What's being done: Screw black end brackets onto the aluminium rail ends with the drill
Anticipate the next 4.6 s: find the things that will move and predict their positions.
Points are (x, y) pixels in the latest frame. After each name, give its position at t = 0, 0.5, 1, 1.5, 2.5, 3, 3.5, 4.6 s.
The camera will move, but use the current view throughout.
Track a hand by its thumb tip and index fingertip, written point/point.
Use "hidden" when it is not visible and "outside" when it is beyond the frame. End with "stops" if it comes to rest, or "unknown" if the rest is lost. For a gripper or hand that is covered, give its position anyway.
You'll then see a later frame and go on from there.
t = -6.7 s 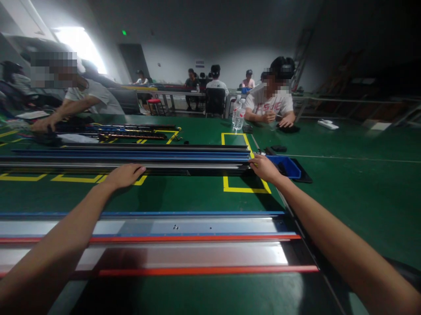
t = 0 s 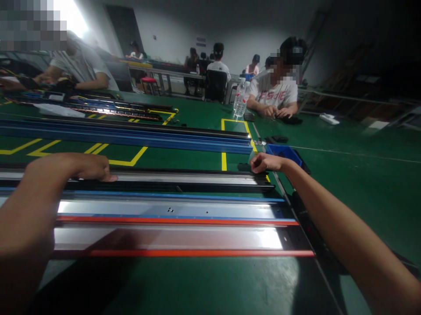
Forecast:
black-edged aluminium rail: (125, 179) (124, 181) (111, 185) (101, 184) stops
blue aluminium rail: (118, 138) (118, 138) (118, 138) (115, 137) (117, 140) (111, 141) stops
right hand: (255, 174)/(256, 173) (257, 179)/(259, 178) (257, 184)/(259, 180) (241, 157)/(239, 148) (245, 158)/(242, 146) (242, 161)/(241, 153) (244, 154)/(239, 147) (243, 157)/(238, 147)

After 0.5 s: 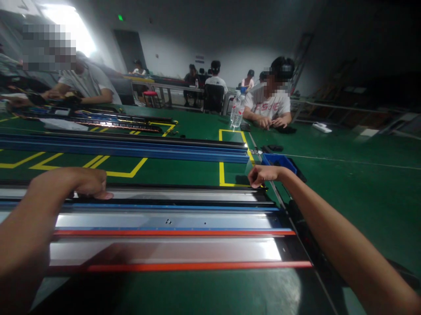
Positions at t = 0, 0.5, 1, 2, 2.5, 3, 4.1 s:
black-edged aluminium rail: (125, 194) (112, 198) (103, 197) stops
blue aluminium rail: (118, 149) (118, 149) (116, 149) (118, 152) (112, 153) stops
right hand: (253, 188)/(255, 187) (254, 193)/(256, 188) (238, 166)/(236, 158) (242, 167)/(239, 155) (240, 170)/(238, 162) (240, 163)/(236, 157) (240, 166)/(235, 157)

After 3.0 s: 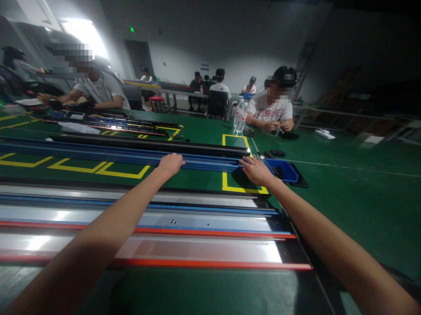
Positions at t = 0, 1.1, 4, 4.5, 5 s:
blue aluminium rail: (122, 156) (122, 158) (125, 167) stops
right hand: (243, 168)/(239, 161) (243, 170)/(238, 162) (248, 181)/(240, 172) (249, 183)/(235, 171) (250, 183)/(235, 172)

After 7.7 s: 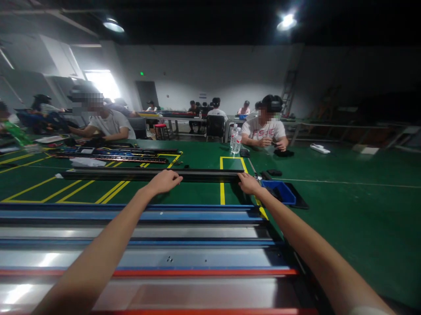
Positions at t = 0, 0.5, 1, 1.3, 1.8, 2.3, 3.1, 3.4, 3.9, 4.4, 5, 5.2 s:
black-edged aluminium rail: (150, 176) (150, 177) (149, 177) (148, 178) (146, 181) (144, 183) (139, 187) (138, 187) (137, 188) (136, 189) stops
left hand: (182, 179)/(177, 186) (182, 184)/(181, 174) (181, 182)/(179, 178) (182, 182)/(178, 179) (182, 183)/(177, 182) (181, 183)/(178, 184) (181, 186)/(179, 187) (181, 187)/(178, 189) (179, 188)/(178, 190) (179, 189)/(178, 192) stops

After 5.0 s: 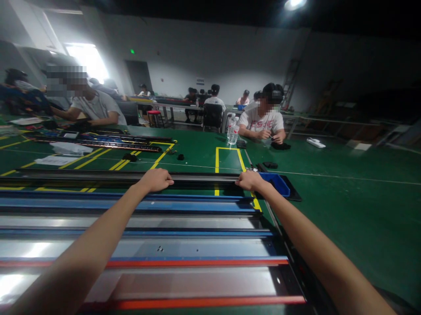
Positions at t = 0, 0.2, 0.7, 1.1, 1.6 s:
black-edged aluminium rail: (128, 179) (128, 181) (127, 183) (123, 184) (120, 188)
left hand: (172, 181)/(170, 182) (172, 182)/(170, 183) (170, 186)/(168, 186) (166, 188)/(165, 190) (165, 190)/(164, 190)
right hand: (238, 185)/(239, 181) (238, 186)/(239, 182) (238, 188)/(240, 184) (239, 192)/(241, 189) (245, 195)/(245, 197)

